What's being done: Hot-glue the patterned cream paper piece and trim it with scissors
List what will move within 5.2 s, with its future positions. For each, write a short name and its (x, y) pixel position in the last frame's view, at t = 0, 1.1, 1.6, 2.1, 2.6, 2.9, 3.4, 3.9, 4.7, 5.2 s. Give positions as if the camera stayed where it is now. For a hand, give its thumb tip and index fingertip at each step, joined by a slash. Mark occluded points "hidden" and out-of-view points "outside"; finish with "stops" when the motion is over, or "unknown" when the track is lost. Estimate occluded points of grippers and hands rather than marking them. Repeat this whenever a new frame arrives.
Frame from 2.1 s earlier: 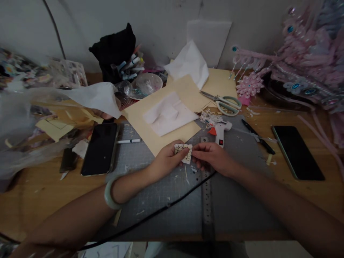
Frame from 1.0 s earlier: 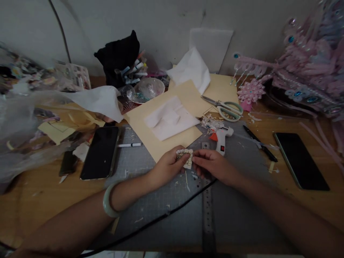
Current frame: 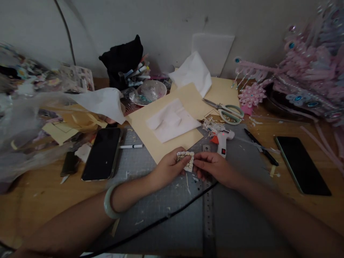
patterned cream paper square: (187, 161) (186, 160) (186, 156) (186, 158) (186, 157) (186, 158) (185, 157) (185, 157) (181, 150) (182, 145)
left hand: (193, 157)/(189, 162) (193, 159)/(189, 161) (190, 161)/(188, 159) (190, 161)/(188, 159) (191, 161)/(187, 159) (193, 161)/(188, 158) (191, 161)/(188, 156) (191, 161)/(187, 157) (187, 151)/(177, 145) (193, 163)/(182, 147)

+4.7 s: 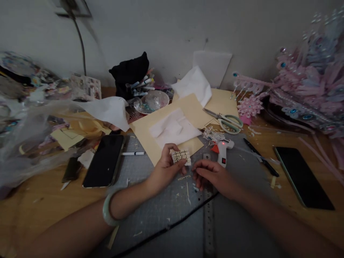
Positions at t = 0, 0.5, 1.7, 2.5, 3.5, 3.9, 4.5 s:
patterned cream paper square: (182, 158) (183, 153) (188, 161) (190, 174) (217, 163) (231, 157) (194, 181)
white fabric sheet with cut notches: (174, 128) (174, 128) (174, 128) (179, 128) (188, 174) (186, 168) (180, 165)
left hand: (188, 160)/(178, 153) (193, 172)/(183, 155) (188, 179)/(192, 166) (172, 132)/(171, 127) (180, 199)/(189, 159) (180, 203)/(188, 159) (178, 204)/(187, 167)
right hand: (194, 169)/(193, 172) (192, 167)/(193, 173) (194, 165)/(194, 169) (208, 168)/(215, 175) unknown

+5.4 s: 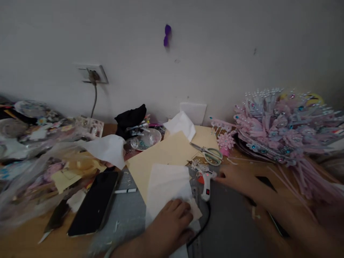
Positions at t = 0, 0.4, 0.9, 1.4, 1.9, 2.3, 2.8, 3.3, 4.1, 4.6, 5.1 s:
patterned cream paper square: (196, 211) (193, 211) (190, 204) (183, 200) (176, 204) (175, 205) (177, 204) (177, 210) stops
scale-patterned cream paper piece: hidden hidden hidden hidden hidden hidden hidden hidden (206, 145) (177, 194) (169, 186)
left hand: (190, 237)/(194, 221) (191, 239)/(194, 201) (182, 214)/(188, 186) (177, 202)/(182, 194) (171, 199)/(180, 193) (182, 205)/(182, 197) (185, 222)/(175, 183) (184, 222)/(177, 184) (183, 222)/(177, 183) (180, 196)/(178, 193) (172, 184)/(170, 181)
right hand: (215, 178)/(221, 181) (204, 188)/(203, 187) (199, 187)/(198, 186) (183, 178)/(189, 176) (184, 178)/(182, 175) (183, 179)/(186, 173) (181, 180)/(187, 173) (208, 143)/(207, 142) (207, 140)/(207, 138) (181, 194)/(182, 193) (216, 162)/(215, 161)

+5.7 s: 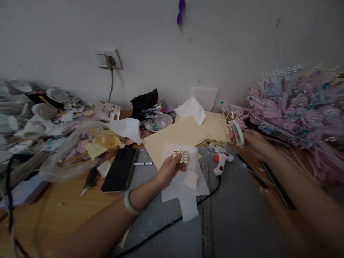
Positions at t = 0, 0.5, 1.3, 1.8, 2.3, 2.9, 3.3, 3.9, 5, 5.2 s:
scale-patterned cream paper piece: (181, 156) (182, 158) (183, 159) (184, 160) (186, 163) (187, 163) (180, 156) (181, 155) (177, 151) (174, 147)
scissors with pale green handles: (212, 153) (204, 170) (204, 174) (203, 174) (204, 175) (203, 173) (191, 167) (195, 166) (198, 161) (196, 163)
left hand: (181, 153)/(184, 160) (181, 154)/(185, 162) (183, 155)/(186, 165) (185, 156)/(187, 166) (189, 161)/(190, 172) (189, 161)/(192, 172) (182, 154)/(187, 162) (182, 153)/(188, 160) (179, 150)/(180, 155) (176, 148)/(175, 155)

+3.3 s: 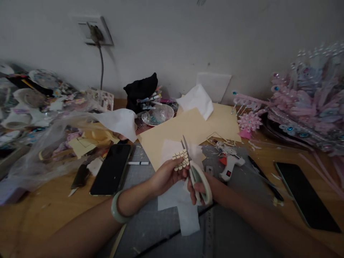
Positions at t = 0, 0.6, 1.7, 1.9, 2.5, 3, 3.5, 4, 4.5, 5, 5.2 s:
scale-patterned cream paper piece: (181, 160) (182, 159) (178, 154) (175, 150) (174, 150) (171, 150) stops
scissors with pale green handles: (194, 173) (198, 171) (202, 166) (200, 169) (196, 174) stops
left hand: (184, 158)/(189, 168) (183, 157)/(190, 166) (180, 154)/(181, 159) (176, 151)/(175, 158) (177, 153)/(174, 163) (176, 153)/(171, 162) (176, 153)/(171, 162) (176, 153)/(171, 162) (175, 152)/(171, 161) (175, 151)/(171, 163) (175, 151)/(173, 166)
right hand: (194, 187)/(187, 183) (201, 177)/(190, 177) (209, 166)/(190, 174) (208, 169)/(186, 176) (201, 181)/(183, 179) (201, 181)/(183, 182) (200, 182)/(183, 181) (197, 181)/(183, 180) stops

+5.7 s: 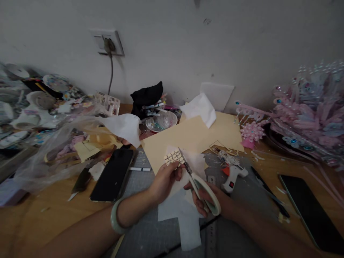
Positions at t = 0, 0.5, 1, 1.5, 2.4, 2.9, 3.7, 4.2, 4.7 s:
scale-patterned cream paper piece: (175, 158) (175, 157) (176, 159) (175, 159) (175, 160) (177, 162) (177, 163) (181, 166) (181, 167)
left hand: (179, 160)/(183, 171) (179, 160)/(184, 169) (181, 161)/(186, 170) (181, 161)/(184, 173) (179, 162)/(181, 173) (182, 166)/(179, 179) (181, 168)/(177, 182) (186, 168)/(188, 182) (186, 171)/(187, 185)
right hand: (198, 192)/(185, 190) (201, 188)/(186, 189) (199, 190)/(186, 189) (198, 192)/(185, 189) (206, 182)/(187, 185) (206, 186)/(188, 190) (206, 189)/(187, 191) (203, 191)/(189, 191) (210, 189)/(190, 193)

